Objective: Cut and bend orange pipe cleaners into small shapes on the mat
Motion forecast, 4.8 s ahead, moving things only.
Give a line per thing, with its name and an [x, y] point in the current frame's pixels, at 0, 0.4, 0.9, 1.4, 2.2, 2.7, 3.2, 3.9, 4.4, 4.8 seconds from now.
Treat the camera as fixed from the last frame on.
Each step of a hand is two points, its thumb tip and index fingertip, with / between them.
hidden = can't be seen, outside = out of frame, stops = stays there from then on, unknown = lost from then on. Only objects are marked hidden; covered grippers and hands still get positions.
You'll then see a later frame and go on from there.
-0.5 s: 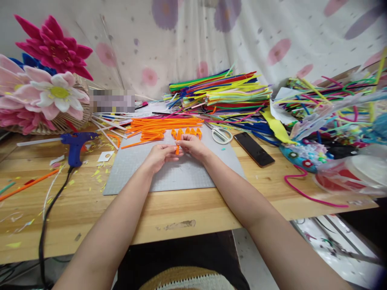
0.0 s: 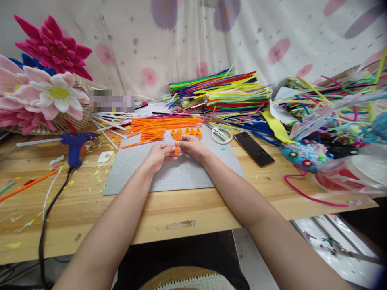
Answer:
small bent orange pipe cleaner shape: [177, 149] [177, 149] [178, 149] [169, 144] [168, 144] [167, 144] [166, 141] [168, 142] stops
left hand: [177, 148]/[177, 150] [178, 147]/[178, 149] [179, 147]/[179, 148] [171, 139]/[166, 141] [169, 138]/[165, 142] [168, 137]/[165, 139] [174, 144]/[172, 138] [173, 144]/[171, 142] [174, 143]/[174, 141] [173, 144]/[171, 139]

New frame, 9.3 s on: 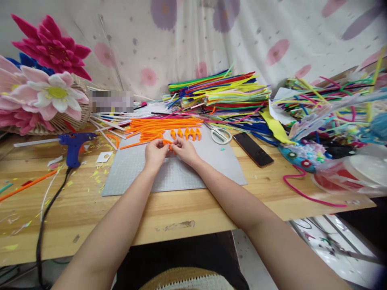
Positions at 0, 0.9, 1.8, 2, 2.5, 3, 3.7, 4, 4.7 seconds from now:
small bent orange pipe cleaner shape: [168, 144] [168, 144] [166, 143] [167, 143] [168, 142] [169, 143] [179, 148] stops
left hand: [171, 145]/[170, 143] [168, 138]/[165, 142] [173, 139]/[168, 145] [175, 140]/[171, 146] [176, 138]/[174, 146] [167, 137]/[168, 137] [177, 148]/[177, 152] [179, 150]/[179, 153] [177, 142]/[173, 148]
right hand: [172, 146]/[172, 148] [168, 147]/[168, 151] [166, 150]/[170, 155] [166, 150]/[168, 155] [167, 150]/[169, 155] [172, 146]/[171, 151] [174, 142]/[178, 144] [174, 144]/[177, 144] [172, 141]/[176, 141]

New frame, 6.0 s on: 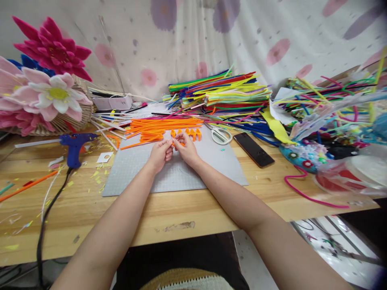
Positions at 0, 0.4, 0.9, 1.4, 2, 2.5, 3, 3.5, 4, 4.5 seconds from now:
small bent orange pipe cleaner shape: [174, 144] [174, 144] [174, 143] [169, 141] [169, 145] [168, 146] [168, 146] [167, 139] stops
left hand: [174, 140]/[171, 147] [171, 142]/[171, 143] [174, 140]/[172, 144] [167, 135]/[164, 142] [172, 137]/[171, 142] [171, 137]/[168, 146] [171, 140]/[167, 147] [172, 138]/[171, 142] stops
right hand: [172, 139]/[176, 140] [173, 139]/[176, 137] [173, 139]/[176, 139] [169, 145]/[170, 150] [167, 147]/[169, 153] [165, 149]/[168, 155] [166, 151]/[168, 156] [167, 147]/[167, 153] stops

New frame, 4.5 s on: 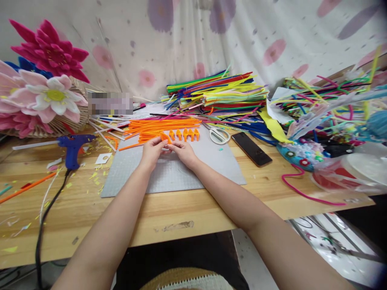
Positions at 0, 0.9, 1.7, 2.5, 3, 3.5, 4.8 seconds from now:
small bent orange pipe cleaner shape: [166, 139] [165, 144] [166, 141] [166, 145] [165, 146] [166, 147] [209, 122]
left hand: [171, 140]/[170, 140] [173, 143]/[168, 147] [174, 140]/[167, 146] [169, 138]/[167, 144] [166, 137]/[165, 143] [170, 139]/[164, 146] [162, 137]/[162, 141]
right hand: [167, 145]/[167, 150] [164, 152]/[166, 158] [166, 149]/[166, 154] [165, 151]/[166, 155] [165, 152]/[163, 155] [165, 153]/[164, 155] [205, 127]/[204, 128]

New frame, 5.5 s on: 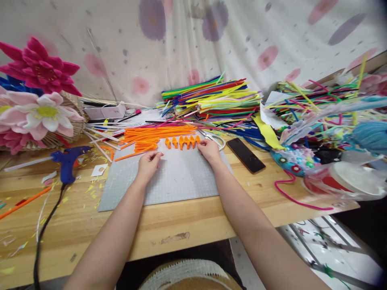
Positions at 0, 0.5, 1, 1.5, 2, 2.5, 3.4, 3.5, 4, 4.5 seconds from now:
orange pipe cleaner length: [129, 155] [129, 155] [129, 155] [129, 155] [124, 156] [138, 152] [165, 152] [166, 151] [167, 156] [170, 157]
left hand: [162, 153]/[163, 155] [162, 154]/[163, 156] [169, 149]/[166, 152] [164, 152]/[164, 151] [141, 149]/[143, 151] [140, 154]/[138, 152] [167, 156]/[168, 159] [167, 157]/[167, 158] [169, 154]/[169, 152] [173, 159]/[173, 153]
right hand: [198, 145]/[197, 145] [203, 144]/[202, 143] [211, 144]/[215, 140] [213, 139]/[214, 136] [192, 142]/[188, 140] [180, 155]/[177, 154] [175, 150]/[175, 152] [175, 149]/[177, 151] [168, 154]/[172, 154] [169, 156]/[174, 158]

